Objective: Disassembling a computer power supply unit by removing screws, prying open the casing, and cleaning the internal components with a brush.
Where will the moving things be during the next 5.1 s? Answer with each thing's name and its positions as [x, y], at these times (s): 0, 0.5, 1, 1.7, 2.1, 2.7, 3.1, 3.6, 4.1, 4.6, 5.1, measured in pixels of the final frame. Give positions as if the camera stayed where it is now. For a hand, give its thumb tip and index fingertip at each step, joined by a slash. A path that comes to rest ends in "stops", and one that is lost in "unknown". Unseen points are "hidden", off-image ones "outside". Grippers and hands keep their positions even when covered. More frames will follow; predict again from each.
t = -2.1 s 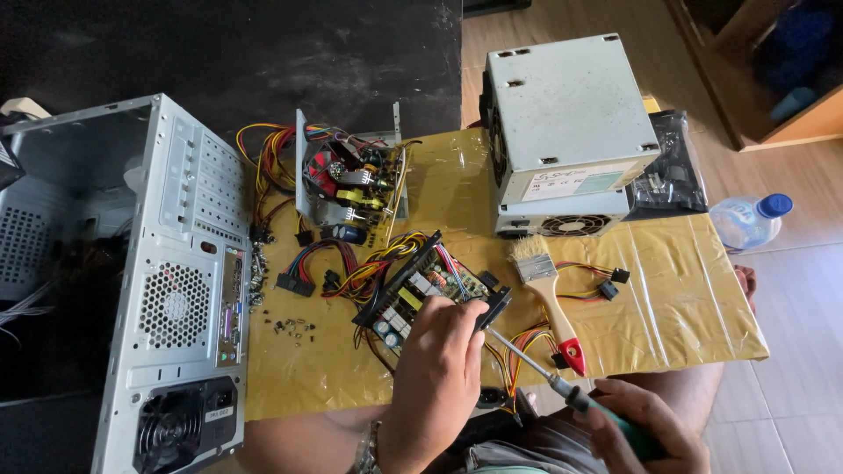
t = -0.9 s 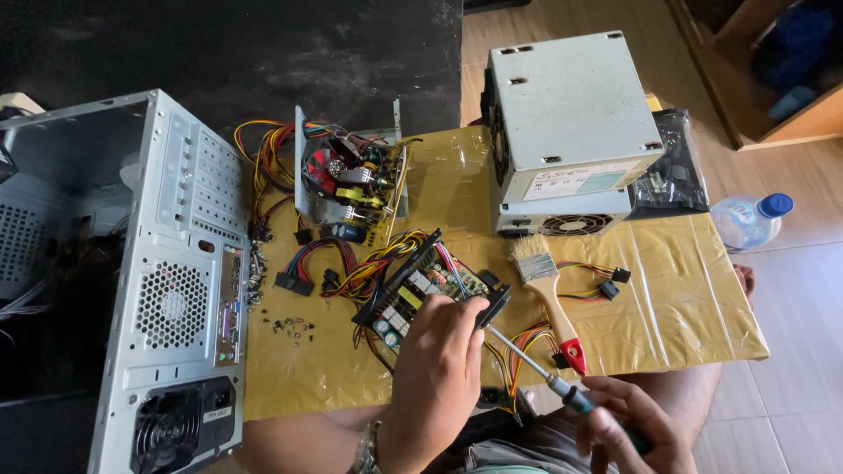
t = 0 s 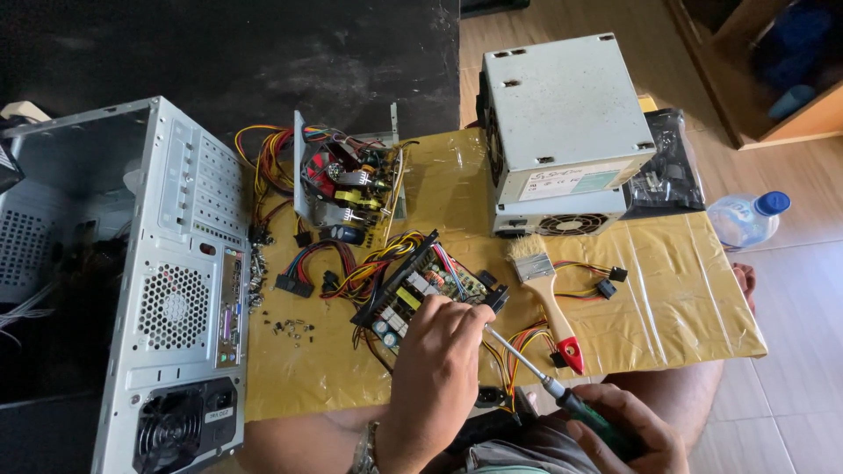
green-handled screwdriver: [564, 396] [571, 398] [563, 399] [561, 399] [564, 395] [561, 396] [561, 397] [582, 405] [534, 335] [532, 341] [531, 342]
right hand: [574, 435]/[583, 397] [582, 430]/[587, 398] [584, 427]/[573, 401] [592, 417]/[572, 399] [585, 414]/[579, 392] [571, 423]/[572, 397] [572, 424]/[572, 399] [553, 419]/[549, 417] [500, 336]/[492, 342] [492, 341]/[491, 335] [494, 339]/[493, 333]

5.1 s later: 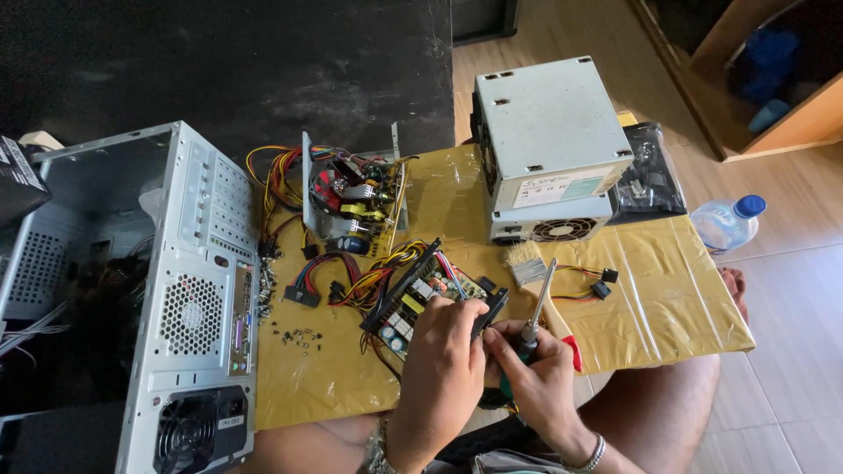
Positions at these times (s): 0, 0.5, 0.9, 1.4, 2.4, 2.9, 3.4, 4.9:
green-handled screwdriver: [527, 341] [530, 338] [530, 339] [535, 346] [544, 326] [547, 335] [575, 372] [558, 409]
left hand: [477, 340]/[486, 310] [478, 340]/[488, 308] [480, 341]/[492, 310] [494, 350]/[495, 337] [280, 351]/[279, 344] [287, 348]/[284, 340] [285, 343]/[277, 333] [478, 344]/[473, 312]
right hand: [491, 340]/[490, 335] [491, 339]/[494, 330] [495, 340]/[494, 334] [501, 355]/[495, 350] [520, 335]/[517, 329] [519, 341]/[519, 316] [575, 410]/[572, 353] [565, 426]/[568, 400]

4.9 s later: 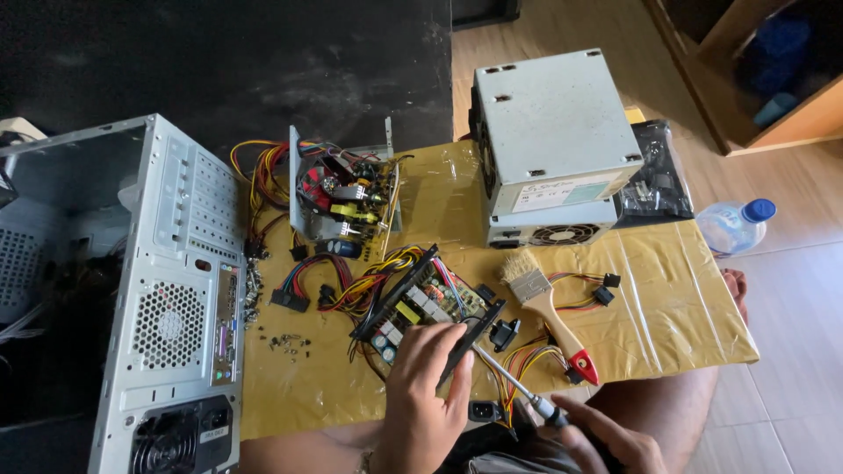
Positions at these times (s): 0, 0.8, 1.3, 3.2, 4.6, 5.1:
green-handled screwdriver: [553, 415] [566, 401] [565, 405] [548, 428] [564, 433] [571, 420]
open black power supply unit: [427, 316] [428, 310] [429, 310] [414, 328] [442, 300] [445, 296]
left hand: [471, 356]/[466, 323] [474, 354]/[470, 325] [474, 359]/[486, 329] [357, 400]/[338, 369] [472, 363]/[447, 338] [477, 360]/[451, 337]
right hand: [560, 434]/[564, 406] [579, 426]/[588, 409] [590, 422]/[584, 407] [573, 451]/[570, 434] [588, 457]/[572, 429] [580, 443]/[589, 424]

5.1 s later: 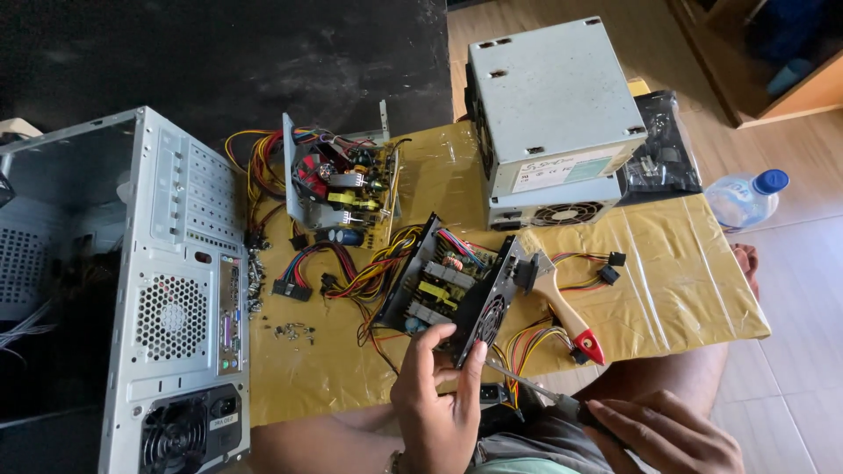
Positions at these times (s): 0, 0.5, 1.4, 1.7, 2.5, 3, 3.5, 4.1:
green-handled screwdriver: [577, 409] [571, 410] [573, 410] [573, 400] [611, 381] [659, 268] [640, 251] [640, 251]
left hand: [480, 352]/[454, 329] [478, 351]/[453, 324] [472, 349]/[451, 321] [480, 353]/[457, 324] [462, 370]/[475, 337] [455, 376]/[473, 336] [460, 373]/[475, 337] [469, 383]/[487, 347]
right hand: [587, 433]/[596, 413] [592, 435]/[589, 411] [595, 433]/[596, 411] [594, 423]/[593, 398] [618, 412]/[632, 381] [672, 286]/[680, 268] [549, 351]/[552, 335] [500, 375]/[499, 357]

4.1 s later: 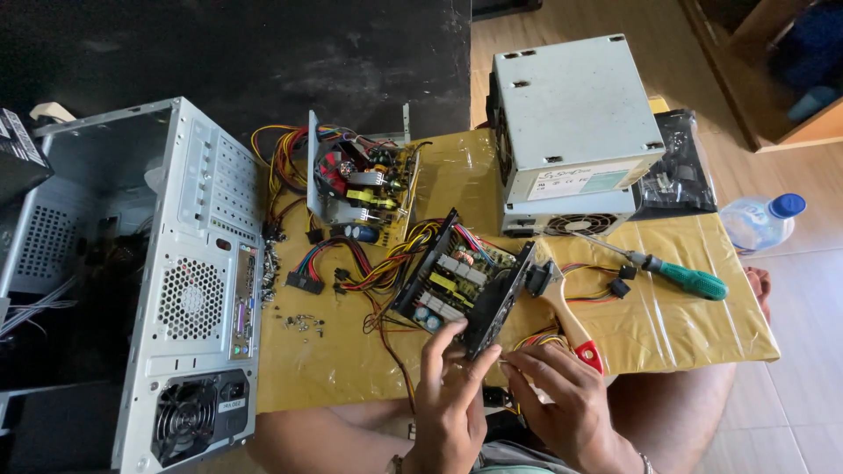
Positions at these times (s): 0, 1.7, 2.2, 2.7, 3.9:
open black power supply unit: [462, 282] [470, 290] [470, 290] [474, 298] [463, 299]
wooden paintbrush with red tip: [561, 309] [561, 309] [561, 309] [561, 309] [649, 306]
left hand: [479, 381]/[499, 346] [282, 352]/[269, 339] [491, 388]/[415, 307] [483, 371]/[458, 343] [466, 355]/[467, 338]

